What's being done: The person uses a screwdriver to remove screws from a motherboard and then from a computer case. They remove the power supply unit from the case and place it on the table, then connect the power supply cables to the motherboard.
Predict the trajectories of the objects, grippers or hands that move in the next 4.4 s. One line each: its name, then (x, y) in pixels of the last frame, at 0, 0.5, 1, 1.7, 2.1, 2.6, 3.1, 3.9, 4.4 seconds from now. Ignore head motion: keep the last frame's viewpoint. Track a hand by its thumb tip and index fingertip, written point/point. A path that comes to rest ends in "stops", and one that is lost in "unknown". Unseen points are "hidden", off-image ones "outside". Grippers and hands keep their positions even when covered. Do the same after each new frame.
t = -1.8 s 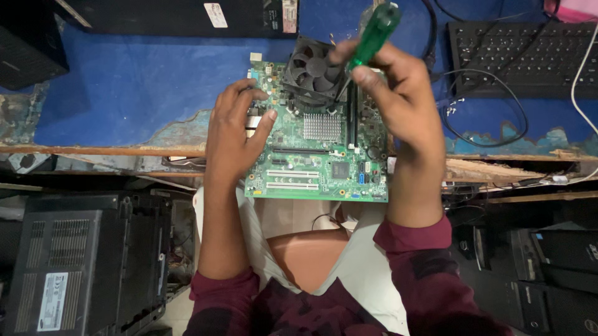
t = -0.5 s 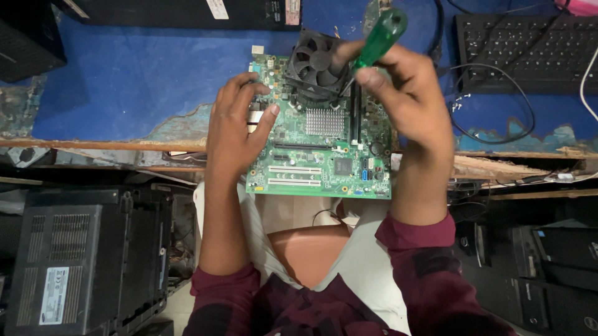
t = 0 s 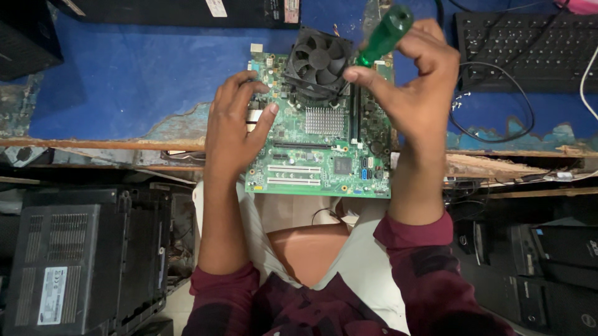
right hand: (349, 73)/(367, 48) (355, 72)/(350, 55) (350, 64)/(362, 42) (350, 63)/(360, 41) (351, 65)/(356, 50) (354, 78)/(346, 64) (351, 69)/(355, 45) (366, 77)/(357, 57) (356, 61)/(366, 38)

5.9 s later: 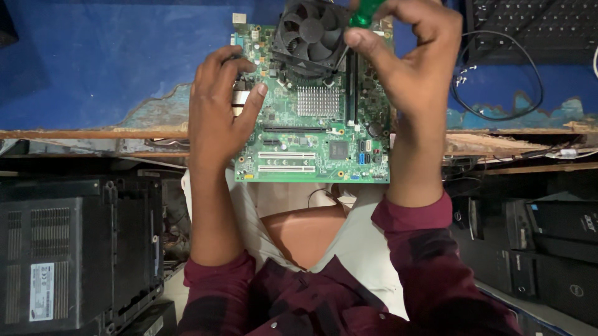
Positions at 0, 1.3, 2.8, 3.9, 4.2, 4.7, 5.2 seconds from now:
right hand: (342, 24)/(359, 13) (339, 33)/(344, 13) (335, 39)/(344, 16) (351, 56)/(348, 33) (341, 55)/(341, 40) (340, 46)/(343, 21) (334, 44)/(345, 21)

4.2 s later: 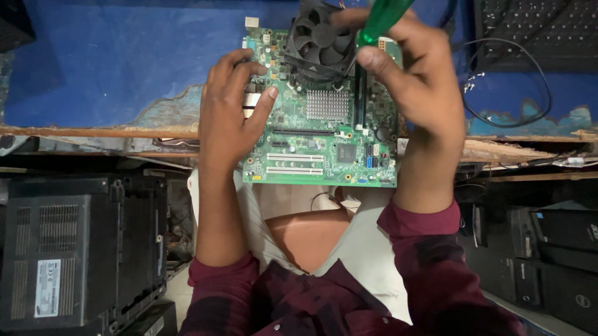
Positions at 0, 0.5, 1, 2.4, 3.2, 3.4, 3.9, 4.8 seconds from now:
right hand: (356, 60)/(356, 45) (355, 51)/(358, 27) (349, 50)/(361, 27) (355, 61)/(362, 38) (347, 57)/(361, 35) (368, 54)/(357, 31) (368, 66)/(359, 36) (367, 42)/(376, 35)

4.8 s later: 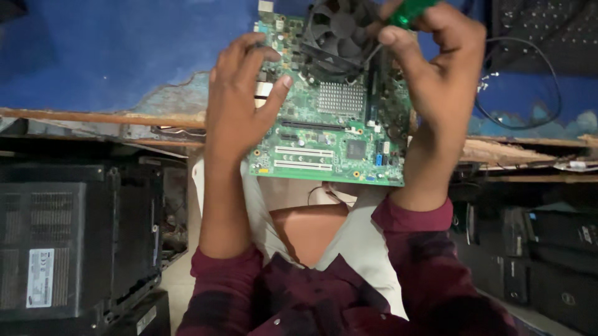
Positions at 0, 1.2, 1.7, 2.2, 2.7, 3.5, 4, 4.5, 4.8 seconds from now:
green-handled screwdriver: (400, 19) (449, 11) (392, 8) (389, 8) (566, 23) hidden hidden outside outside
green motherboard with fan: (333, 97) (333, 97) (333, 97) (336, 97) (401, 90) (558, 39) (565, 33) (561, 38) (561, 38)
left hand: (288, 80)/(274, 57) (285, 77)/(270, 54) (281, 71)/(268, 50) (257, 71)/(257, 38) (244, 71)/(252, 35) (260, 76)/(264, 55) (272, 74)/(268, 54) (286, 86)/(269, 58) (292, 86)/(271, 55)
right hand: (383, 28)/(393, 20) (477, 20)/(466, 9) (348, 93)/(385, 0) (340, 75)/outside (461, 60)/outside outside outside (584, 14)/outside (377, 15)/(383, 3)

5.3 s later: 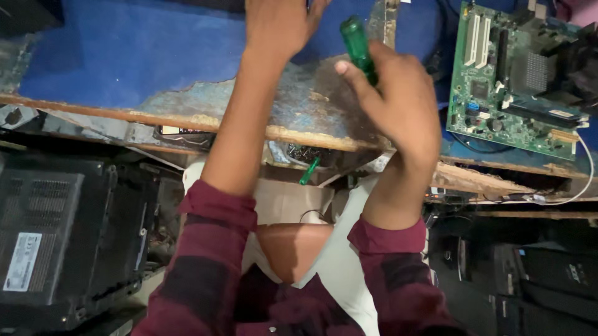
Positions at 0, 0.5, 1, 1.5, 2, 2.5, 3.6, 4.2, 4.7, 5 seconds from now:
green-handled screwdriver: (360, 51) (395, 50) (395, 44) (392, 38) (319, 48) (314, 81) (430, 128) (432, 142) (423, 147) (421, 147)
open computer case: (247, 14) (213, 6) (241, 28) (245, 56) (254, 62) (268, 69) (270, 92) (270, 93) (276, 100) (284, 111)
right hand: (339, 65)/(365, 68) (374, 56)/(391, 57) (379, 52)/(399, 52) (375, 43)/(391, 33) (315, 62)/(333, 55) (313, 96)/(329, 84) (422, 151)/(443, 126) (430, 151)/(442, 135) (422, 155)/(433, 140) (422, 157)/(431, 141)

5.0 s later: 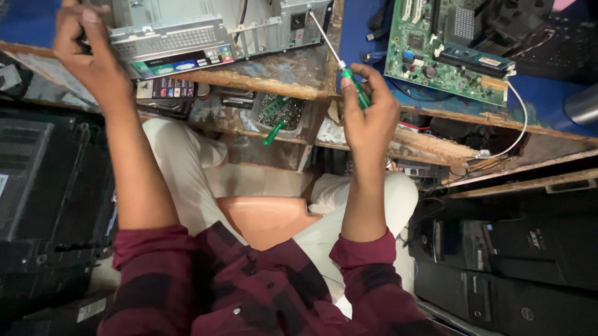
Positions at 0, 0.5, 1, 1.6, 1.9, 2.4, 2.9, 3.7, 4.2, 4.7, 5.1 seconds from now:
green-handled screwdriver: (347, 73) (347, 68) (341, 67) (344, 69) (343, 65) (345, 65) (342, 63) (339, 57) (345, 60) (339, 64) (341, 64)
open computer case: (213, 23) outside stops
left hand: (92, 9)/(103, 28) (290, 23)/outside (344, 45)/outside (460, 55)/outside (467, 17)/outside (472, 33)/outside (329, 25)/outside (311, 20)/outside (309, 16)/outside (310, 18)/outside (313, 13)/outside
right hand: (347, 81)/(356, 68) (345, 78)/(353, 70) (341, 78)/(350, 74) (342, 73)/(352, 71) (343, 75)/(351, 74) (344, 71)/(355, 70) (341, 75)/(353, 71) (339, 80)/(348, 58) (340, 71)/(355, 56) (339, 68)/(347, 64) (343, 67)/(350, 63)

